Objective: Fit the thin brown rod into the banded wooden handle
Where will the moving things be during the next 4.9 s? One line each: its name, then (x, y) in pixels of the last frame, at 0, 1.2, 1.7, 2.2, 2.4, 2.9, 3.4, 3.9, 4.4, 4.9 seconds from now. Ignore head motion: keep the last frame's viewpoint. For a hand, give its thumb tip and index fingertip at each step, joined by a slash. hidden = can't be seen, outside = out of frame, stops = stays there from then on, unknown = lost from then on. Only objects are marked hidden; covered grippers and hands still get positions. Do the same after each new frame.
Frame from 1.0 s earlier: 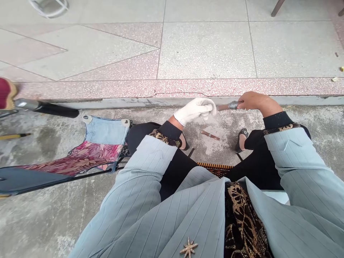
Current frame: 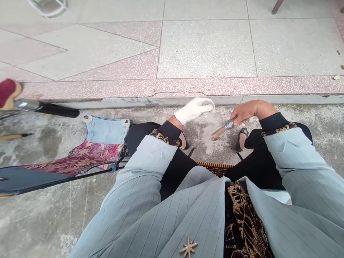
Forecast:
wooden handle with metal band: (230, 125) (234, 103) (235, 89) (238, 85) (250, 75) (231, 131) (234, 96) (234, 100) (227, 115) (235, 98)
thin brown rod: hidden (210, 126) (211, 133) (209, 127) (210, 128) (200, 131) (203, 133) (205, 134) (203, 137) (204, 137)
left hand: (216, 109)/(213, 111) (215, 105)/(211, 108) (221, 125)/(218, 126) (211, 104)/(211, 109) (219, 115)/(217, 119) (206, 114)/(206, 117) (215, 133)/(212, 136) (211, 123)/(211, 127) stops
right hand: (234, 125)/(237, 125) (236, 91)/(235, 93) (230, 87)/(234, 93) (243, 81)/(242, 82) (243, 73)/(246, 80) (237, 130)/(233, 129) (234, 101)/(234, 102) (237, 112)/(234, 113) (230, 119)/(230, 118) (234, 106)/(233, 106)

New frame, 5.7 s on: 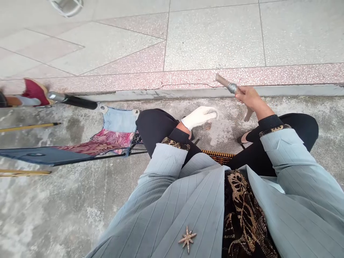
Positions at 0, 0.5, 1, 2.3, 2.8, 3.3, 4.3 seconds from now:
wooden handle with metal band: (234, 90) (236, 92) (229, 106) (237, 79) (230, 122) (224, 109) (230, 108)
thin brown rod: (207, 127) (207, 121) (211, 128) (210, 120) (210, 129) (209, 128) (206, 126)
left hand: (218, 115)/(217, 120) (214, 108)/(214, 112) (218, 116)/(218, 119) (220, 110)/(218, 116) (218, 114)/(215, 119) unknown
right hand: (233, 93)/(232, 92) (240, 103)/(231, 101) (235, 110)/(231, 106) (236, 88)/(231, 85) (236, 123)/(229, 123) (232, 115)/(224, 113) (237, 112)/(233, 110)

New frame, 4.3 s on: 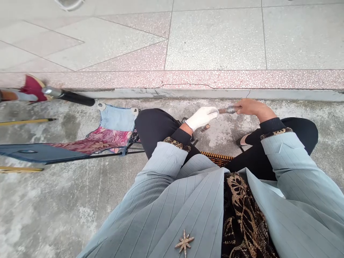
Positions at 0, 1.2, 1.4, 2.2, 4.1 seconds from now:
wooden handle with metal band: (231, 110) (227, 109) (222, 107) (233, 124) (234, 94)
thin brown rod: (206, 128) hidden hidden (208, 135) (206, 124)
right hand: (237, 114)/(233, 112) (235, 116)/(225, 112) (231, 114)/(223, 110) (238, 125)/(231, 123) (238, 105)/(231, 101)

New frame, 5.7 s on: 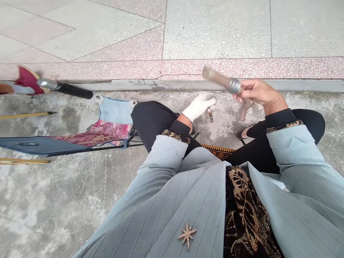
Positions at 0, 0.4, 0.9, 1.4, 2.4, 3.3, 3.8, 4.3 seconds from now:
wooden handle with metal band: (234, 86) (231, 93) (242, 73) (235, 92) (232, 100) (234, 104) (248, 73) (235, 120)
right hand: (238, 98)/(231, 95) (236, 99)/(233, 96) (241, 85)/(236, 81) (235, 96)/(237, 96) (238, 103)/(235, 101) (239, 108)/(238, 106) (244, 77)/(246, 75) (242, 119)/(236, 116)

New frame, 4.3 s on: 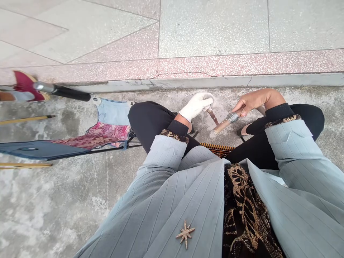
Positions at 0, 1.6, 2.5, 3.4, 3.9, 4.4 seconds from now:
wooden handle with metal band: (233, 117) (231, 89) (228, 90) (232, 114) (229, 82) (231, 73)
thin brown rod: (213, 116) (205, 124) (205, 120) (208, 115) (210, 122) hidden
left hand: (218, 100)/(214, 105) (219, 101)/(215, 106) (218, 100)/(216, 104) (213, 96)/(211, 101) (223, 111)/(221, 115) (220, 104)/(217, 109)
right hand: (241, 116)/(235, 113) (238, 100)/(230, 96) (235, 100)/(226, 96) (240, 116)/(231, 114) (230, 90)/(231, 88) (234, 84)/(229, 80)

